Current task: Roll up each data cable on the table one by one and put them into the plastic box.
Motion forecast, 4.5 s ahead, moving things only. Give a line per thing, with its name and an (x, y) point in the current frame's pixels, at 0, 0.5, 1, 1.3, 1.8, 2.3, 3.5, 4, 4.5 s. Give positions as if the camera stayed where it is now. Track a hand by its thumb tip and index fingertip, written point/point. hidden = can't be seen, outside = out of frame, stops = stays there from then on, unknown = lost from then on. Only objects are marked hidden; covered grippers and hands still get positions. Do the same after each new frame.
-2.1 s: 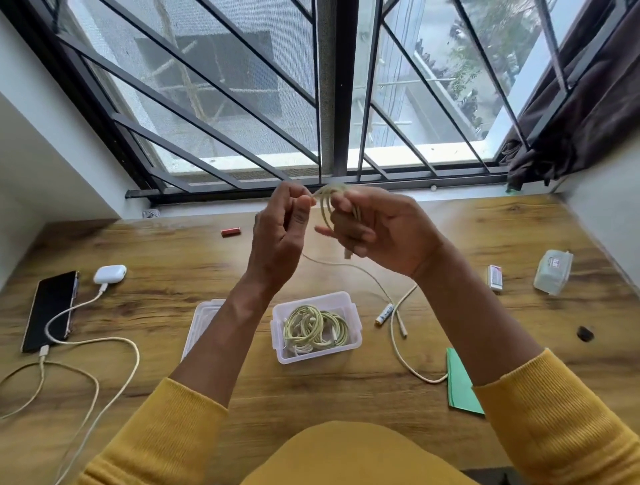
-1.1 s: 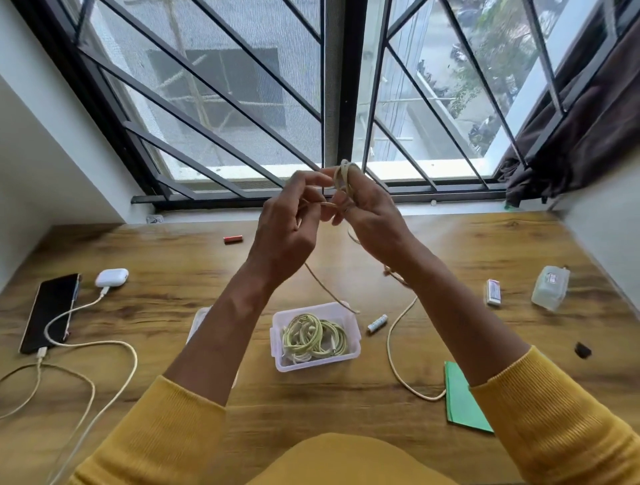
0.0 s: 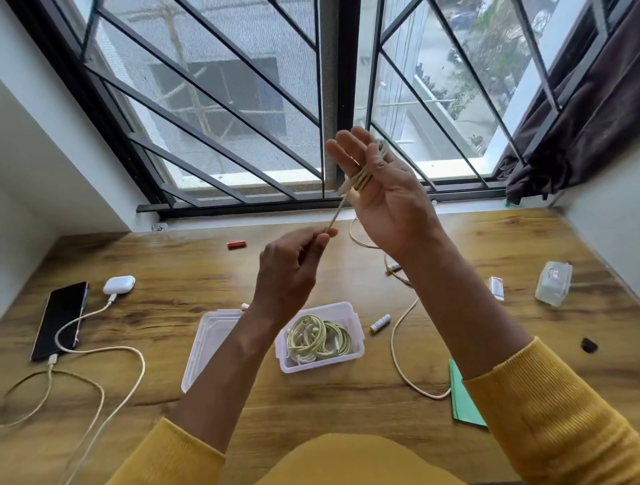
beige braided data cable: (362, 175) (339, 200) (323, 246) (327, 216) (327, 221) (334, 244) (313, 257) (316, 256) (322, 252)
left hand: (324, 233)/(332, 226) (326, 227)/(330, 226) (303, 232)/(305, 233) (309, 233)/(313, 226) (309, 228)/(319, 227) (321, 242)/(325, 250) (303, 256)/(307, 259) (303, 254)/(306, 256) (309, 252)/(313, 261)
right hand: (367, 150)/(350, 136) (331, 204)/(316, 200) (336, 199)/(314, 272) (340, 195)/(333, 224) (331, 214)/(324, 226) (339, 213)/(322, 241) (325, 250)/(320, 246) (326, 253)/(326, 236) (323, 240)/(325, 233)

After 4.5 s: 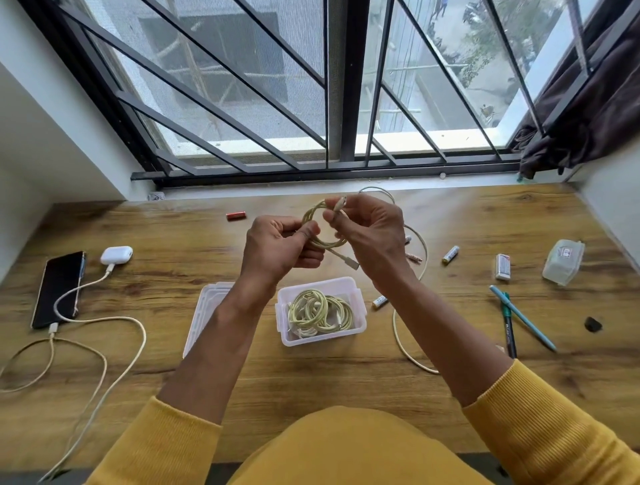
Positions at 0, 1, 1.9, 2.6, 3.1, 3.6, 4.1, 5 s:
beige braided data cable: (326, 225) (303, 201) (312, 221) (309, 225) (305, 222) (308, 223) (305, 223) (304, 228)
left hand: (313, 225)/(316, 235) (289, 200)/(293, 208) (284, 203)/(302, 214) (284, 191)/(300, 221) (275, 190)/(303, 213) (280, 194)/(301, 212) (279, 195)/(286, 210) (274, 194)/(292, 221)
right hand: (328, 213)/(330, 205) (337, 203)/(342, 199) (331, 222)/(320, 218) (324, 215)/(320, 215) (323, 226)/(312, 222) (321, 223)/(320, 201) (304, 218)/(306, 208) (314, 229)/(319, 224)

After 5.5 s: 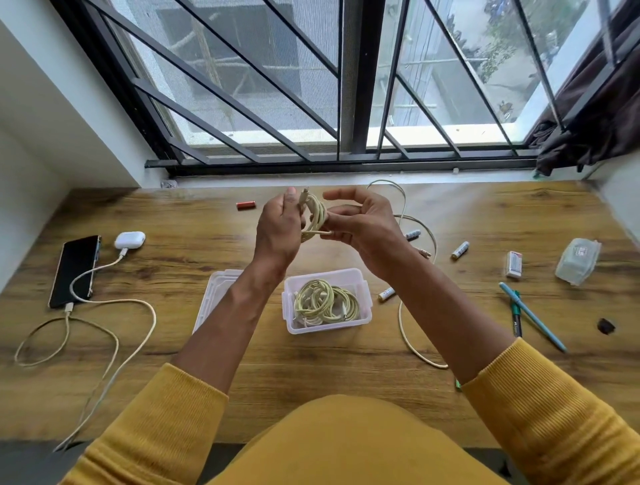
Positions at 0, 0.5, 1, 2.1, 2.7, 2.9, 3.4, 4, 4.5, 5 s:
beige braided data cable: (313, 215) (318, 220) (315, 220) (321, 231) (315, 240) (324, 247) (340, 294) (337, 300) (334, 300) (344, 299)
left hand: (288, 187)/(304, 214) (292, 193)/(308, 216) (292, 193)/(298, 204) (304, 196)/(311, 231) (304, 231)/(315, 232) (313, 247)/(324, 242) (325, 294)/(326, 287) (336, 299)/(335, 275) (333, 293)/(331, 279) (342, 274)/(348, 258)
right hand: (322, 219)/(324, 203) (332, 220)/(325, 200) (309, 218)/(299, 202) (326, 207)/(329, 201) (330, 235)/(328, 223) (330, 242)/(334, 232) (347, 283)/(342, 274) (335, 278)/(337, 279) (335, 283)/(332, 279) (398, 282)/(392, 274)

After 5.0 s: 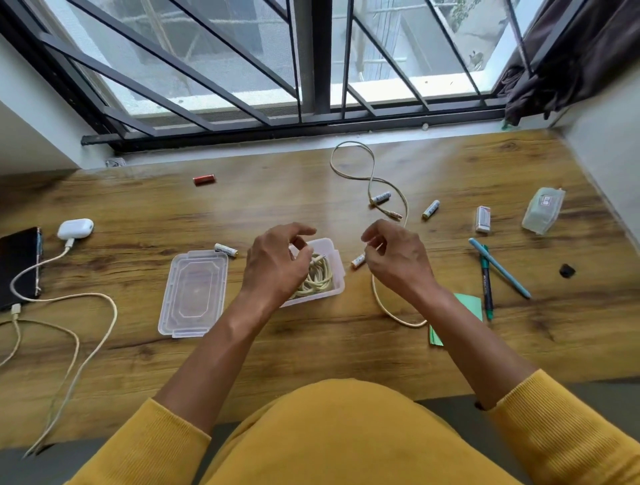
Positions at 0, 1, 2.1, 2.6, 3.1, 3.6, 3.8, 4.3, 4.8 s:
beige data cable: (405, 210) (409, 210) (365, 102) (333, 112) (334, 139) (311, 168) (313, 177) (316, 164) (360, 143)
left hand: (309, 245)/(314, 227) (398, 247)/(411, 242) (334, 87)/(335, 84) (306, 129)/(310, 123) (325, 169)/(333, 157) (308, 147)/(297, 159) (312, 148)/(302, 159) (300, 131)/(298, 151) (315, 147)/(329, 158)
right hand: (368, 248)/(362, 240) (409, 244)/(407, 250) (420, 134)/(405, 141) (380, 109)/(358, 90) (332, 112)/(320, 81) (311, 153)/(306, 178) (318, 150)/(306, 179) (325, 153)/(302, 176) (370, 109)/(332, 103)

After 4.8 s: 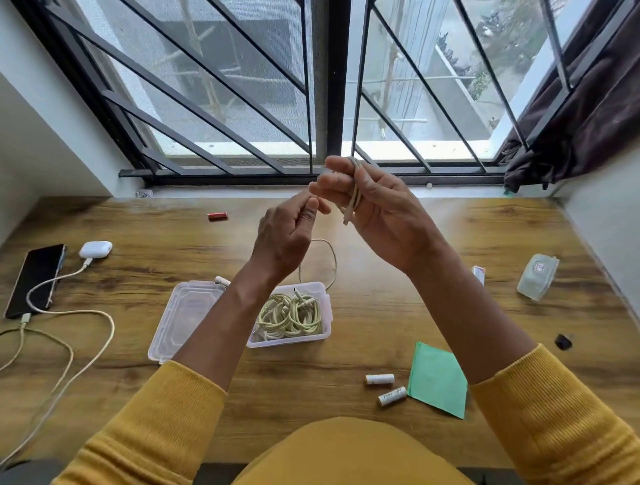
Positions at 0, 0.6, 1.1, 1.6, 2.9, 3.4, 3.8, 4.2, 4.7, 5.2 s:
beige data cable: (352, 200) (381, 181) (388, 188) (369, 202) (402, 183) (393, 195) (379, 222) (373, 217) (391, 202) (400, 197)
left hand: (311, 200)/(323, 211) (369, 227)/(378, 224) (383, 223)/(383, 226) (353, 216)/(366, 204) (379, 229)/(386, 213) (384, 220)/(383, 222) (365, 198)/(373, 195) (367, 198)/(364, 201) (368, 218)/(371, 210) (390, 239)/(389, 236)
right hand: (358, 174)/(326, 167) (388, 162)/(367, 145) (381, 188)/(369, 166) (372, 202)/(358, 212) (408, 168)/(385, 150) (383, 201)/(371, 175) (387, 193)/(355, 227) (377, 207)/(350, 232) (396, 187)/(365, 182) (385, 201)/(375, 184)

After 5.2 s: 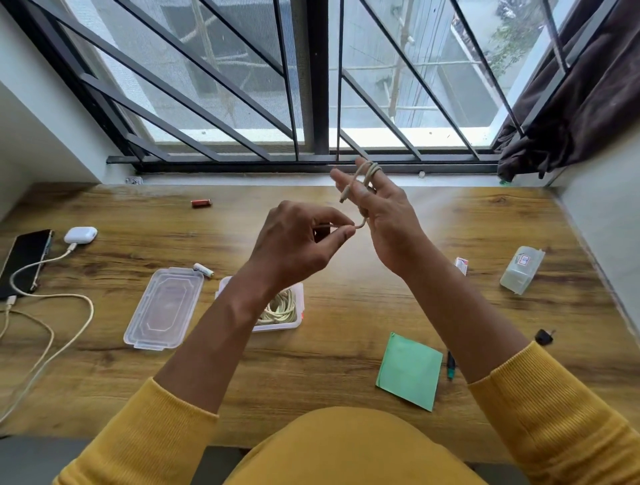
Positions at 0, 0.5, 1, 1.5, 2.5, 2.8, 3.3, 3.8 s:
beige data cable: (365, 183) (342, 196) (343, 218) (338, 227) (363, 192) (364, 188) (357, 212) (354, 220)
left hand: (352, 227)/(352, 224) (342, 210)/(342, 204) (338, 198)/(333, 197) (328, 203)/(327, 208) (357, 225)/(359, 215) (354, 224)/(366, 210) (361, 225)/(336, 200) (316, 208)/(334, 189)
right hand: (351, 187)/(342, 170) (348, 212)/(330, 218) (347, 202)/(329, 232) (346, 205)/(309, 236) (358, 181)/(344, 169) (359, 183)/(349, 169) (359, 188)/(334, 203) (367, 193)/(338, 217)

